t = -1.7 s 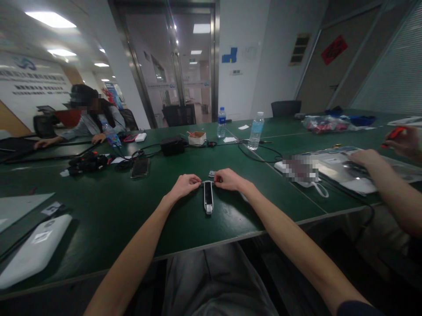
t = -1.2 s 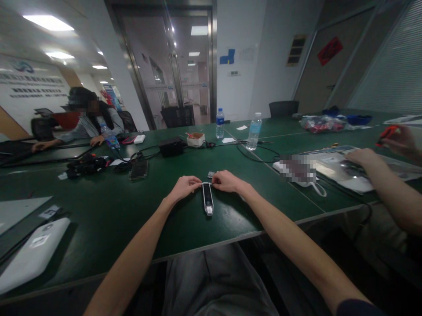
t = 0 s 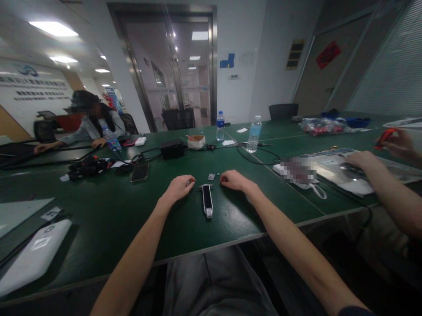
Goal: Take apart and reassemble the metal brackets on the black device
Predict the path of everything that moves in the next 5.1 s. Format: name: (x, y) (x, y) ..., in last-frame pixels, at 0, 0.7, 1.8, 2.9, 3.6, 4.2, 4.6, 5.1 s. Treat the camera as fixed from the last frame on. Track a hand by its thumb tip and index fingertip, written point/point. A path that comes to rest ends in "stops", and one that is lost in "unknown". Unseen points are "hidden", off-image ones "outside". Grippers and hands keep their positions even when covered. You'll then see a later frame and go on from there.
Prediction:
left hand: (193, 183)/(195, 183) (198, 189)/(199, 188) stops
right hand: (223, 184)/(221, 184) (221, 186)/(220, 185) (218, 185)/(218, 186) (219, 187)/(217, 187) (217, 186)/(215, 186) (218, 185)/(215, 185) (219, 180)/(220, 175) (211, 181)/(214, 176)

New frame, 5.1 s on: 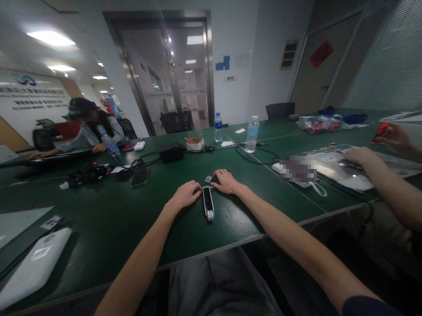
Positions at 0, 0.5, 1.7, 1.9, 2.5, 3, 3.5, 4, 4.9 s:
small square metal bracket: (208, 179) (208, 180) (209, 180) (207, 179) (193, 186) (194, 192) (194, 192) (188, 192) hidden
left hand: (201, 192)/(201, 191) (201, 192)/(202, 191) (200, 192)/(200, 191) (197, 192)/(198, 190) (194, 183)/(194, 179) (194, 189)/(195, 187) (194, 189)/(195, 188) (186, 189)/(189, 186) (186, 188)/(185, 187)
right hand: (211, 183)/(214, 178) (207, 182)/(210, 181) (216, 178)/(212, 173) (212, 178)/(210, 178) (200, 183)/(198, 180) (216, 188)/(213, 188) (215, 188)/(213, 188) (224, 179)/(220, 178) (216, 187)/(214, 188)

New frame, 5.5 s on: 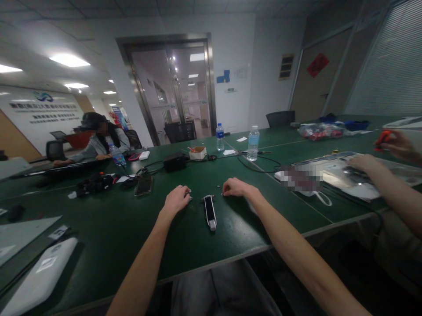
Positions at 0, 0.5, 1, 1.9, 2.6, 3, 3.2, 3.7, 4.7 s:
left hand: (188, 195)/(189, 194) (189, 194)/(190, 193) (189, 195)/(190, 194) (191, 195)/(191, 194) (194, 196)/(195, 197) (196, 197)/(198, 199) (198, 197)/(199, 200) (198, 196)/(198, 197) (194, 194)/(195, 194)

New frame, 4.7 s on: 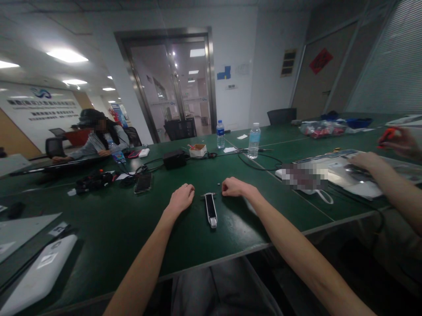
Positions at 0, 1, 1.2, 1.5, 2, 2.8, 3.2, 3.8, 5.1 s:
left hand: (193, 192)/(195, 191) (204, 191)/(202, 191) (204, 192)/(202, 192) (204, 193)/(202, 193) (202, 194)/(200, 195) (201, 197)/(200, 197) stops
right hand: (225, 195)/(224, 194) (204, 191)/(204, 191) (204, 192)/(204, 191) (205, 194)/(205, 191) (206, 196)/(206, 195) stops

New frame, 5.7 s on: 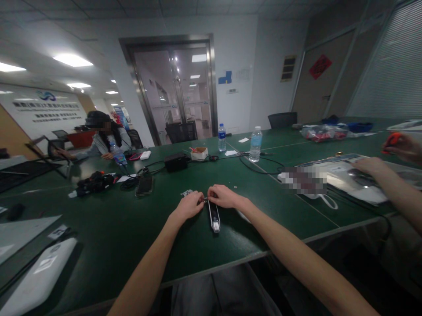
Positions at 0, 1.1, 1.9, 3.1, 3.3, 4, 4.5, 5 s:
right hand: (209, 199)/(210, 199) (210, 198)/(210, 199) (210, 198)/(210, 199) (210, 199)/(211, 200) (210, 199)/(211, 199) (211, 198)/(210, 199) (210, 199)/(210, 199) (220, 189)/(216, 191)

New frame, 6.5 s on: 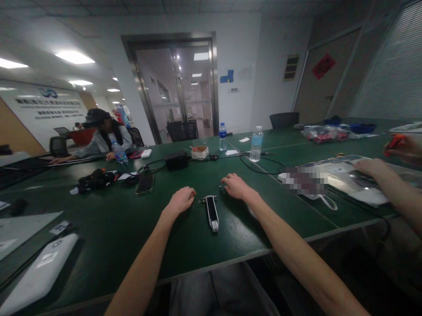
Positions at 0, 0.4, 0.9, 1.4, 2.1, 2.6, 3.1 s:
left hand: (193, 198)/(195, 197) (199, 201)/(199, 201) (198, 205)/(198, 206) (198, 206)/(199, 204) (199, 198)/(199, 199) stops
right hand: (226, 187)/(222, 184) (217, 190)/(212, 189) (215, 190)/(210, 189) (214, 190)/(210, 190) (215, 192)/(211, 193) stops

